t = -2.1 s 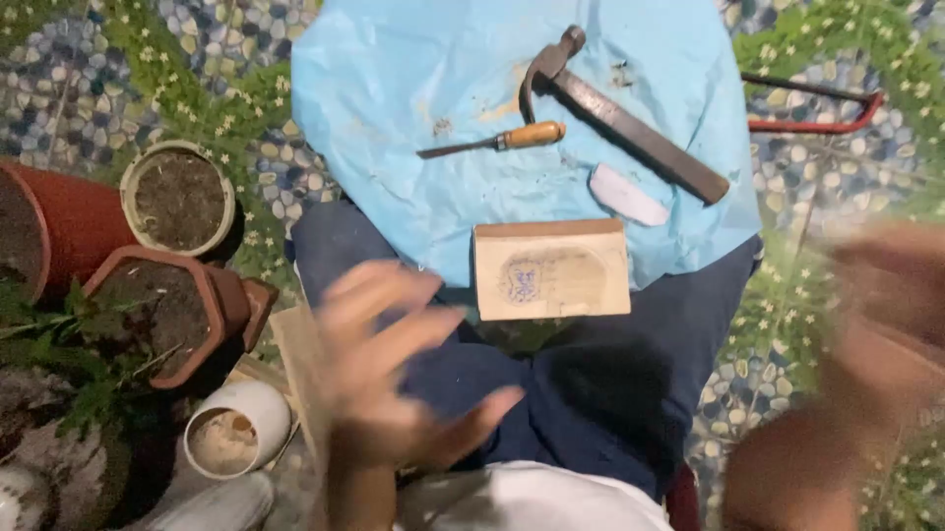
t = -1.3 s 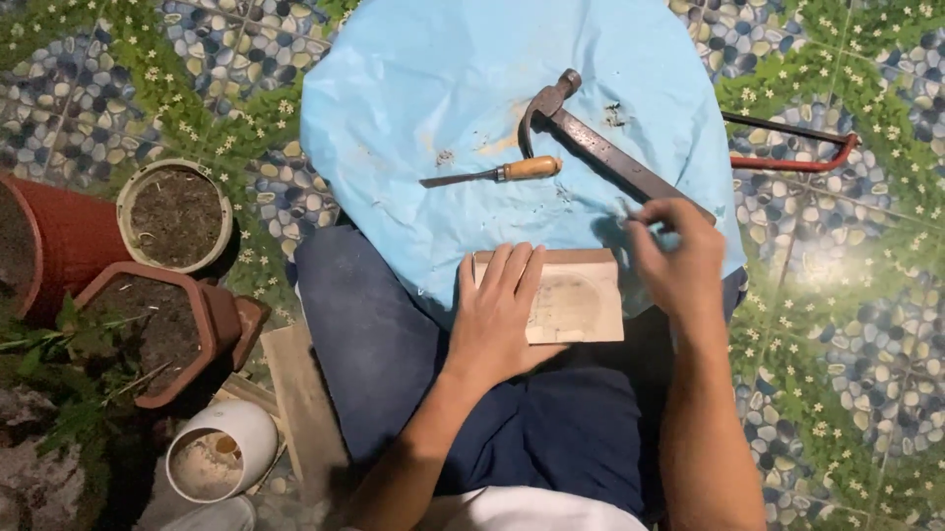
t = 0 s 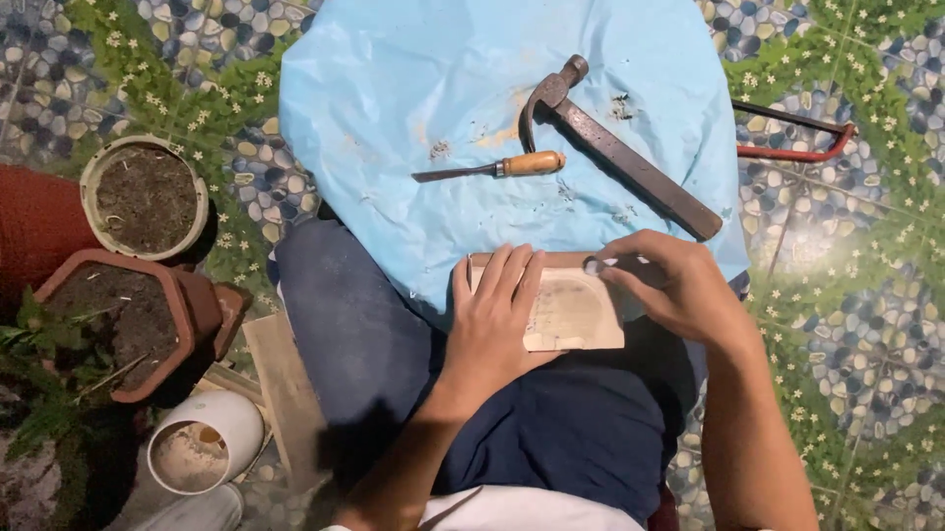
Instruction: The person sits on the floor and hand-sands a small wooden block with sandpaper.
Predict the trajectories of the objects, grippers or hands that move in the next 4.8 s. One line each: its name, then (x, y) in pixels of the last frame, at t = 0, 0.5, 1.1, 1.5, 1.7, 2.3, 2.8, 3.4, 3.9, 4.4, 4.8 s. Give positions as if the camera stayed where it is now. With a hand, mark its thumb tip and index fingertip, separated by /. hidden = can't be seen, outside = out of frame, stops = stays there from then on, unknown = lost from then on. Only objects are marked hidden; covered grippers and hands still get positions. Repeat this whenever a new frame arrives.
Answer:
folded white sandpaper: (608, 265) (599, 281) (595, 286) (589, 280) (590, 283) (592, 284) (595, 288) (651, 298) (625, 307) (591, 317) (600, 311)
right hand: (614, 275)/(602, 253) (601, 295)/(607, 278) (603, 290)/(611, 284) (596, 281)/(606, 280) (605, 289)/(609, 283) (609, 293)/(609, 284) (611, 296)/(610, 288) (655, 295)/(669, 287) (629, 310)/(636, 299) (609, 342)/(610, 310) (610, 344)/(610, 304)

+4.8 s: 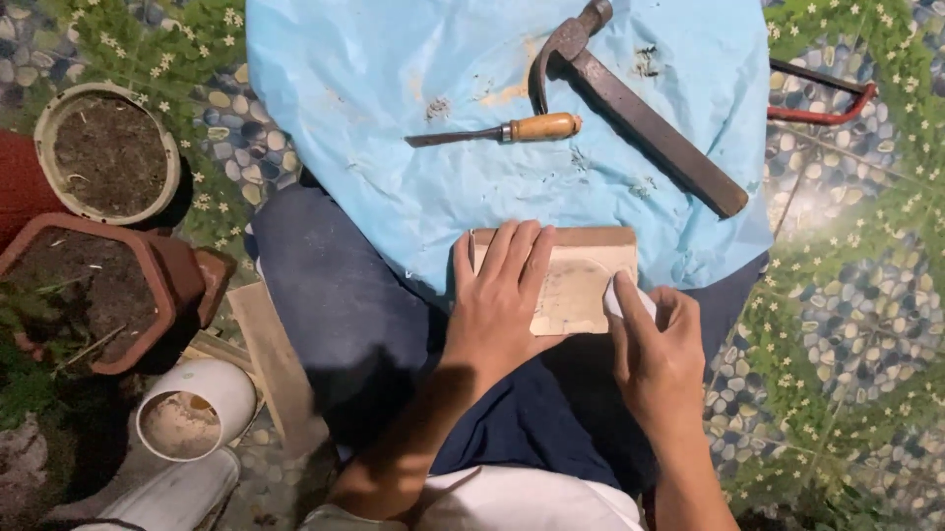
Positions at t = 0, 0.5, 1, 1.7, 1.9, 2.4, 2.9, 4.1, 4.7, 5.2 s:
small wooden block: (554, 280) (557, 278) (556, 283) (558, 282) (555, 283) (559, 286) (543, 294) (540, 247) stops
folded white sandpaper: (628, 302) (625, 306) (621, 308) (623, 309) (621, 307) (625, 306) (650, 325) (619, 253) (614, 253) (612, 251)
left hand: (565, 325)/(548, 228) (565, 328)/(550, 225) (569, 326)/(559, 231) (568, 325)/(562, 227) (565, 325)/(559, 229) (563, 330)/(563, 233) (572, 331)/(545, 252) (557, 290)/(544, 196) stops
right hand: (617, 320)/(621, 280) (615, 326)/(623, 283) (610, 328)/(624, 280) (613, 330)/(625, 284) (606, 329)/(621, 283) (611, 323)/(625, 276) (651, 351)/(658, 298) (610, 273)/(611, 223) (606, 277)/(604, 222) (602, 273)/(604, 219)

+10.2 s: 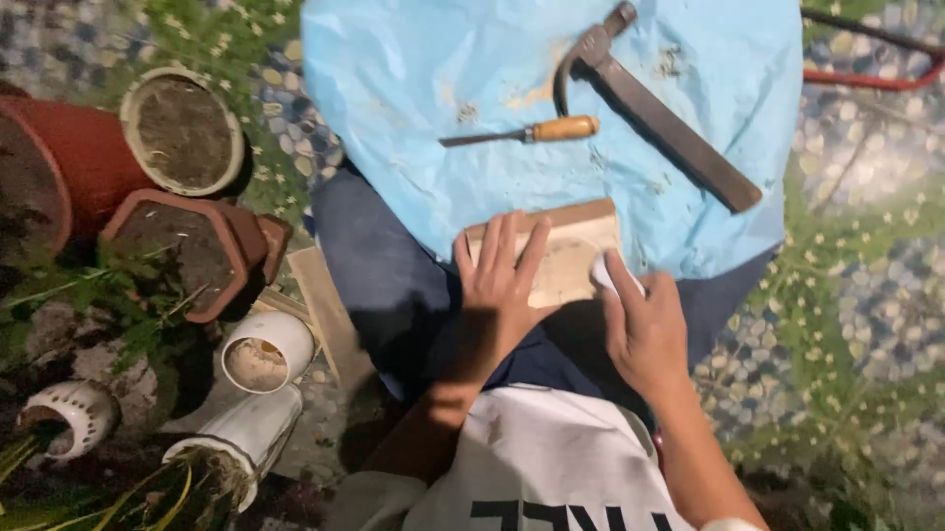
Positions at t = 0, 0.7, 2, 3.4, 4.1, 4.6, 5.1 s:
folded white sandpaper: (611, 277) (608, 277) (616, 287) (621, 299) (613, 284) (640, 275) (624, 258)
right hand: (611, 296)/(603, 252) (605, 296)/(600, 249) (612, 304)/(611, 260) (618, 318)/(614, 274) (618, 306)/(610, 265) (632, 275)/(636, 290) (621, 261)/(623, 261)

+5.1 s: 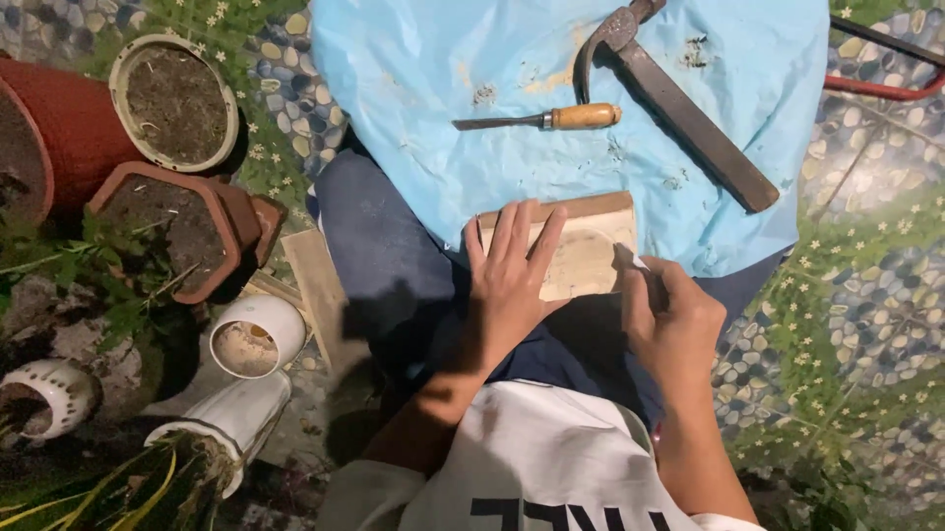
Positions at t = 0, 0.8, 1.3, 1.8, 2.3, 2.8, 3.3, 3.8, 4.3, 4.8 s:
folded white sandpaper: (638, 265) (625, 255) (620, 249) (626, 287) (628, 277) (609, 300) (651, 289) (632, 278) (627, 288) (671, 295)
right hand: (635, 268)/(637, 267) (631, 260)/(630, 258) (629, 263)/(627, 254) (632, 279)/(631, 291) (637, 268)/(636, 271) (618, 293)/(618, 301) (654, 283)/(657, 279) (637, 268)/(639, 268) (637, 280)/(635, 283) (676, 288)/(673, 284)

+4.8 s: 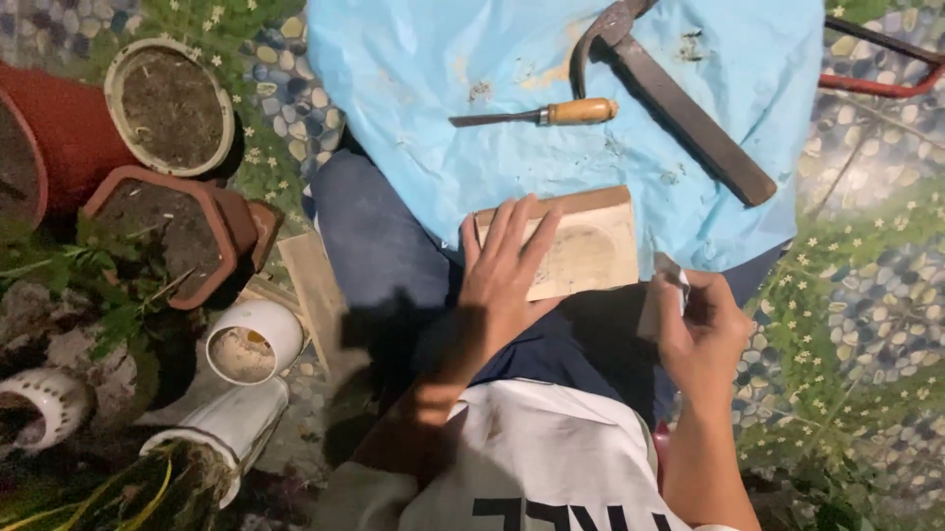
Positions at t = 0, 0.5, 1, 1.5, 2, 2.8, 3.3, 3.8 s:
small wooden block: (557, 243) (563, 242) (568, 251) (570, 253) (560, 259) (534, 259) (533, 260) (523, 260)
folded white sandpaper: (666, 289) (674, 290) (634, 302) (653, 271) (630, 304) (600, 290) (583, 256) (558, 232)
left hand: (563, 288)/(558, 212) (553, 297)/(511, 206) (544, 297)/(491, 204) (566, 319)/(497, 200) (556, 273)/(482, 183) (562, 320)/(538, 293) (520, 277)/(526, 301) (515, 282)/(520, 300)
right hand: (671, 282)/(668, 279) (668, 290)/(672, 284) (631, 304)/(634, 301) (647, 271)/(656, 268) (623, 308)/(629, 300) (601, 297)/(607, 301) (575, 260)/(591, 253) (553, 231)/(564, 218)

